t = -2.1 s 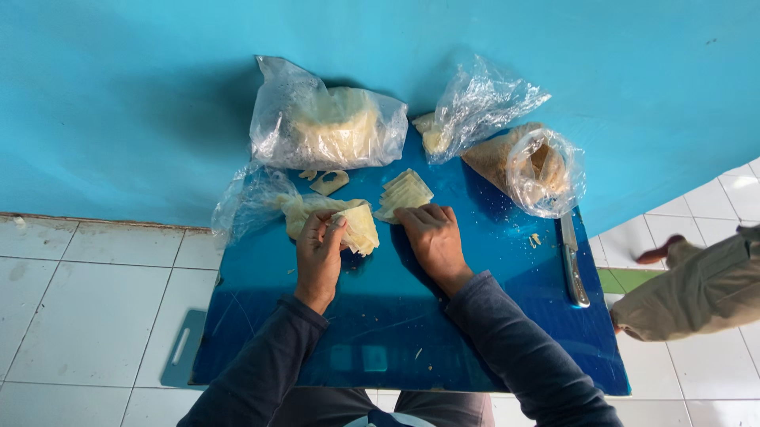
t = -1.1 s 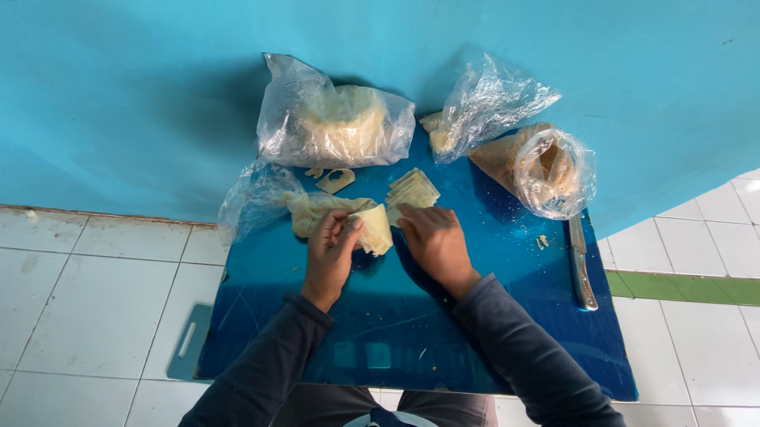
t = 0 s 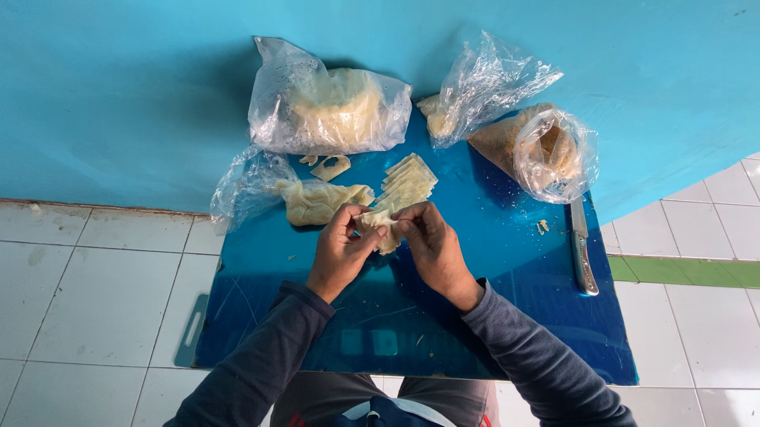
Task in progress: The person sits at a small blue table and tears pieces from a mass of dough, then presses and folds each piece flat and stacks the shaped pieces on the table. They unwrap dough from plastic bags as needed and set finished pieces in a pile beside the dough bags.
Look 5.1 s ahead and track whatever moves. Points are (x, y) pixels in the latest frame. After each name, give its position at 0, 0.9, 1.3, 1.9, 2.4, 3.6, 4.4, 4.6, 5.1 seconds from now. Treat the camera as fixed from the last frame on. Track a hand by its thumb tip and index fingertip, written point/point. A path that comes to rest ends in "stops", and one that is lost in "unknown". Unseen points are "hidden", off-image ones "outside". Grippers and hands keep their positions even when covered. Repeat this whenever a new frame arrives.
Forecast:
stack of pale dough sheets: (380, 229) (384, 227) (369, 218) (367, 215) (365, 211) (366, 209) (377, 212) (387, 221) (384, 219)
thin square dough sheet: hidden (411, 209) (457, 176) (457, 181) (467, 170) (403, 200) stops
left hand: (384, 230)/(376, 214) (374, 224)/(365, 211) (363, 216)/(355, 206) (362, 214)/(353, 204) (359, 208)/(349, 198) (360, 206)/(352, 198) (375, 210)/(369, 201) (386, 220)/(381, 206) (388, 233)/(383, 205)
right hand: (404, 225)/(404, 222) (429, 197)/(422, 194) (471, 168)/(467, 163) (470, 172)/(467, 170) (480, 165)/(479, 160) (409, 221)/(408, 213) (412, 208)/(414, 193) (392, 240)/(402, 210) (401, 229)/(404, 217)

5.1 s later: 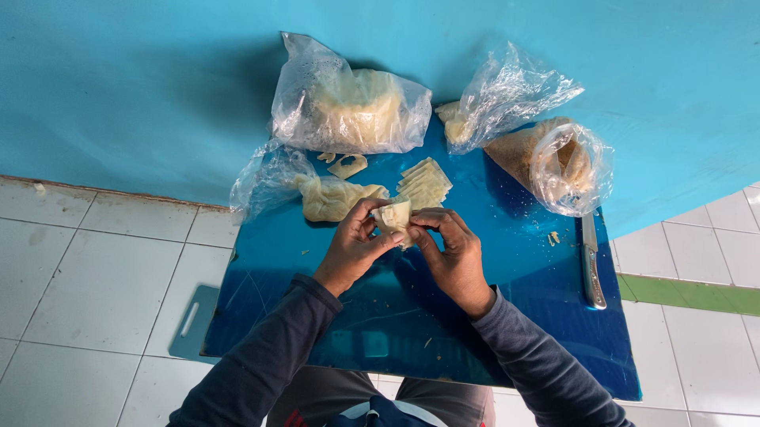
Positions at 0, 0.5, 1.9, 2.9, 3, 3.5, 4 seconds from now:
stack of pale dough sheets: (394, 221) (394, 226) (388, 228) (387, 226) (395, 233) (392, 236) (389, 236)
thin square dough sheet: hidden hidden hidden (435, 209) (421, 218) hidden hidden
left hand: (397, 235)/(394, 206) (394, 229)/(392, 214) (394, 235)/(383, 219) (381, 223)/(367, 204) (388, 231)/(377, 206) (398, 241)/(396, 222) (405, 245)/(393, 222)
right hand: (411, 231)/(415, 220) (405, 238)/(412, 220) (400, 253)/(409, 225) (448, 200)/(441, 199) (432, 215)/(431, 208) (399, 249)/(411, 229) (414, 237)/(406, 229)

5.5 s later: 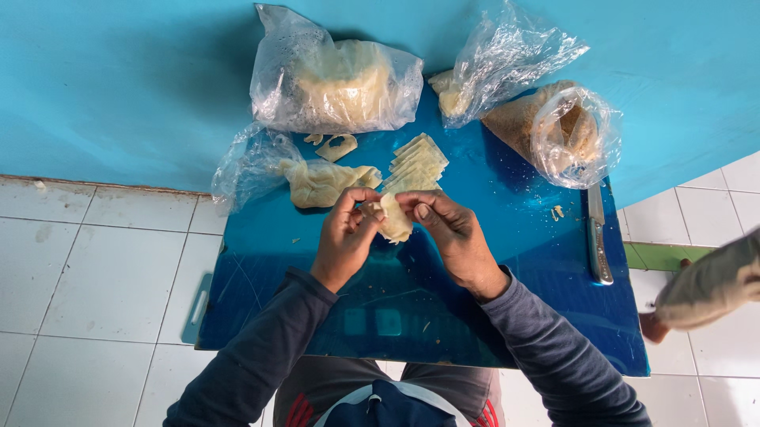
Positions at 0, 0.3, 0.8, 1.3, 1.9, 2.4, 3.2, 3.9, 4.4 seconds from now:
stack of pale dough sheets: (393, 219) (390, 223) (389, 219) (389, 212) (393, 222) (388, 218) (389, 228) (388, 235) (389, 235)
left hand: (382, 216)/(380, 200) (364, 212)/(367, 199) (367, 209)/(367, 191) (369, 205)/(366, 184) (383, 217)/(374, 196) (378, 211)/(377, 196) (379, 213)/(391, 212) (394, 224)/(390, 216) (391, 228)/(388, 220)
right hand: (420, 213)/(405, 204) (418, 205)/(424, 175) (406, 216)/(418, 181) (417, 227)/(407, 207) (413, 214)/(411, 210) (417, 212)/(409, 203) (439, 194)/(439, 186) (402, 234)/(403, 218) (407, 228)/(404, 222)

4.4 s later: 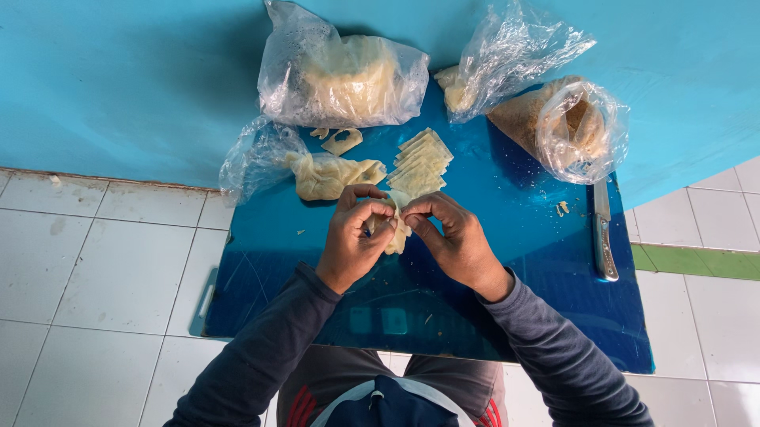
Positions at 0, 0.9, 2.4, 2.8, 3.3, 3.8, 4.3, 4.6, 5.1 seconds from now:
stack of pale dough sheets: (393, 229) (394, 229) (391, 227) (399, 245) (377, 216) (366, 192) (372, 197) stops
thin square dough sheet: hidden hidden (415, 209) (408, 219) (432, 219) (438, 223) (451, 220) (464, 176) (420, 182)
left hand: (395, 223)/(392, 215) (400, 229)/(399, 223) (376, 214)/(379, 218) (411, 233)/(390, 223) (368, 191)/(366, 183) (351, 163)/(353, 158) (363, 164)/(367, 158) (367, 165)/(369, 159) (367, 169)/(369, 163)
right hand: (410, 222)/(407, 216) (413, 226)/(410, 217) (420, 214)/(426, 198) (422, 217)/(420, 206) (440, 199)/(433, 200) (479, 214)/(454, 202) (467, 206)/(467, 198) (481, 157)/(478, 149) (431, 182)/(436, 173)

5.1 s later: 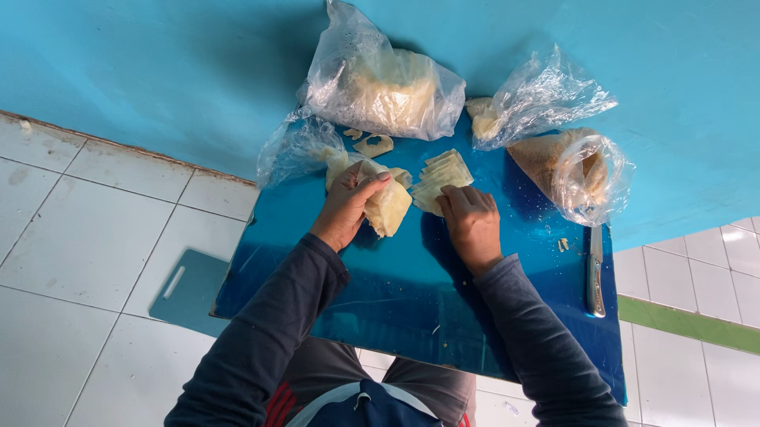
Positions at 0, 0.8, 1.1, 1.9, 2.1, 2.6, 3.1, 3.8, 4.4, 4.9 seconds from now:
stack of pale dough sheets: (386, 205) (388, 205) (395, 211) (391, 227) (399, 242) (400, 238) (396, 240) (390, 222) (397, 217) (400, 220)
thin square dough sheet: hidden hidden hidden hidden (408, 208) (414, 214) (428, 213) (433, 205) stops
left hand: (385, 175)/(386, 170) (386, 177)/(386, 173) (397, 183)/(397, 184) (397, 202)/(400, 189) (412, 224)/(418, 207) (422, 243)/(414, 203) (404, 247)/(399, 191) (398, 224)/(381, 173) (405, 221)/(387, 172) (408, 223)/(393, 178)
right hand: (440, 199)/(446, 191) (438, 211)/(450, 204) (437, 222)/(442, 211) (432, 210)/(438, 196) (438, 211)/(422, 204) (421, 217)/(416, 217) (445, 205)/(440, 201) (447, 197)/(454, 194) (432, 227)/(431, 214) (435, 235)/(428, 215)

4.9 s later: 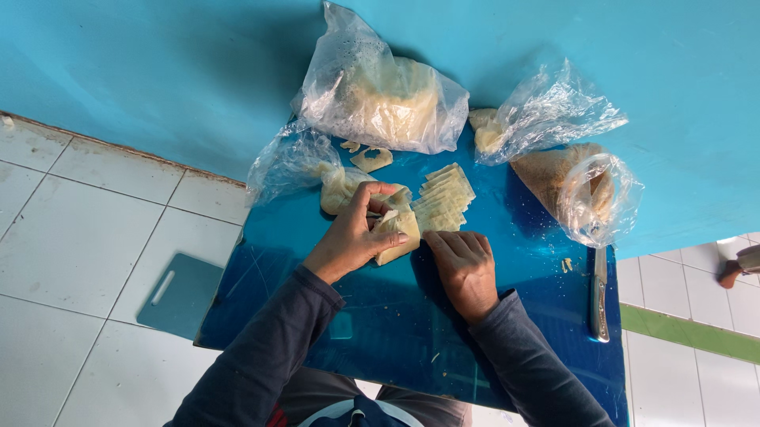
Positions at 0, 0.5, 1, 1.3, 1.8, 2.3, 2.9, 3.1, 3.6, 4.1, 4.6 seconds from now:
stack of pale dough sheets: (398, 235) (418, 252) (423, 249) (422, 257) (409, 237) (411, 239) (412, 238) (414, 244) (415, 246) (414, 248) (409, 246)
left hand: (406, 239)/(391, 191) (416, 263)/(415, 206) (399, 238)/(392, 191) (407, 258)/(418, 240) (405, 245)/(411, 230) (406, 248)/(414, 227) (408, 252)/(411, 237) (409, 256)/(410, 241) (416, 256)/(413, 243) (406, 247)/(398, 246) (411, 252)/(399, 249)
right hand: (434, 251)/(427, 231) (429, 261)/(429, 216) (431, 251)/(436, 211) (430, 255)/(429, 223) (416, 260)/(431, 234) (431, 249)/(434, 236) (421, 257)/(427, 246) (427, 252)/(431, 242) (427, 253)/(427, 243) (442, 248)/(438, 241) (424, 259)/(428, 242)

